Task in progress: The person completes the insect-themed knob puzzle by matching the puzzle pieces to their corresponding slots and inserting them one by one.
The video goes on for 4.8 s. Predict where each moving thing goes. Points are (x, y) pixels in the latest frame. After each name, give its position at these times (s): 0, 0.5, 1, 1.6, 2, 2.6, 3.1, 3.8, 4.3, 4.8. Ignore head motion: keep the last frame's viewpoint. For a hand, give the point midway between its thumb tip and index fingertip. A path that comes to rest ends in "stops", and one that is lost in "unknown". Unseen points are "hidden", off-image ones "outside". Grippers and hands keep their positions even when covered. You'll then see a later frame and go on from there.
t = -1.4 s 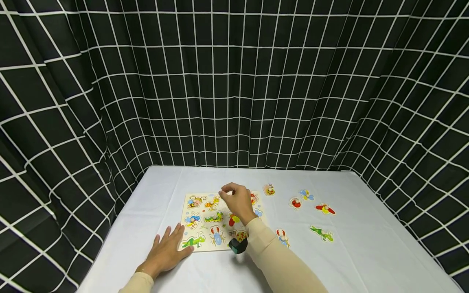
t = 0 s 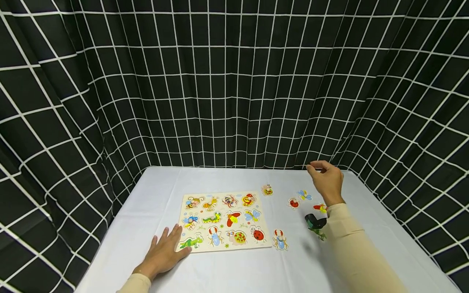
red-winged firefly puzzle piece: (321, 208) (321, 208) (321, 208) (321, 206) (321, 207) (321, 200) (316, 192) (295, 181) (274, 181) (252, 184)
right hand: (315, 165) (330, 175) (333, 189) (329, 203) (329, 206) (329, 200) (325, 190) (302, 178) (280, 178) (258, 182)

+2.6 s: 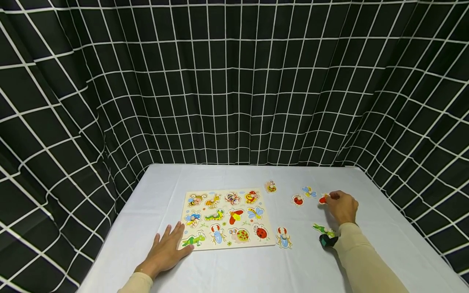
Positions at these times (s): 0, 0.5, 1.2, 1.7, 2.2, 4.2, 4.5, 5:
red-winged firefly puzzle piece: (326, 199) (321, 190) (299, 179) (277, 179) (254, 182) (234, 216) stops
right hand: (335, 197) (330, 187) (306, 176) (283, 176) (261, 180) (236, 215) (238, 215) (236, 209)

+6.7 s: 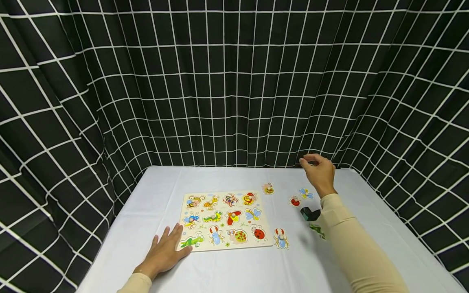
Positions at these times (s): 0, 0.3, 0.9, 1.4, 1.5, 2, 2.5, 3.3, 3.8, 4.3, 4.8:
blue dragonfly puzzle piece: (306, 194) (306, 194) (306, 194) (306, 194) (306, 194) (305, 193) (305, 192) (300, 183) (288, 178) (272, 177) (257, 185)
right hand: (308, 158) (316, 162) (319, 173) (315, 183) (315, 185) (313, 190) (312, 193) (309, 181) (297, 177) (281, 175) (266, 182)

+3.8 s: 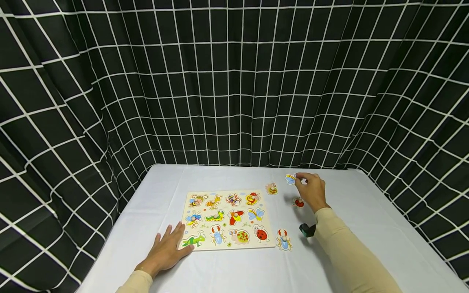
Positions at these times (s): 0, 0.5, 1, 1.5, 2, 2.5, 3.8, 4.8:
blue dragonfly puzzle piece: (292, 179) (275, 178) (260, 185) (252, 200) (254, 211) stops
right hand: (301, 177) (285, 175) (269, 183) (260, 197) (260, 208) (260, 212) (269, 189) (334, 188)

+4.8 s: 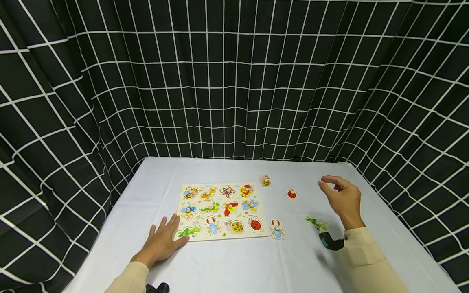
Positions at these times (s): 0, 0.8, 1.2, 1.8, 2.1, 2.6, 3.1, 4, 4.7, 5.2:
green grasshopper puzzle piece: (317, 224) (317, 224) (317, 224) (316, 224) (316, 223) (314, 222) (314, 222) (296, 200) (261, 192) (231, 194)
right hand: (326, 180) (326, 205) (324, 211) (322, 219) (321, 221) (321, 219) (321, 220) (304, 195) (269, 188) (239, 190)

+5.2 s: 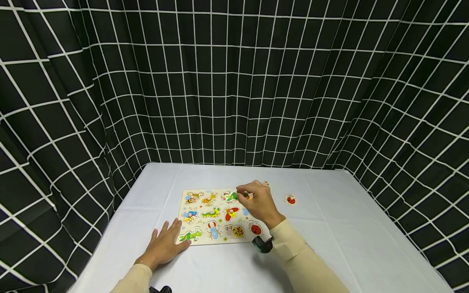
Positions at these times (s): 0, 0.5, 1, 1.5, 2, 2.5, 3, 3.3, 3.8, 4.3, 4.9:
green grasshopper puzzle piece: (234, 196) (214, 203) (197, 218) (188, 229) (186, 235) (185, 235) (186, 235) (190, 234) stops
right hand: (241, 193) (220, 200) (202, 214) (193, 224) (192, 229) (191, 232) (192, 233) (195, 223) (216, 195) (251, 186) (276, 193)

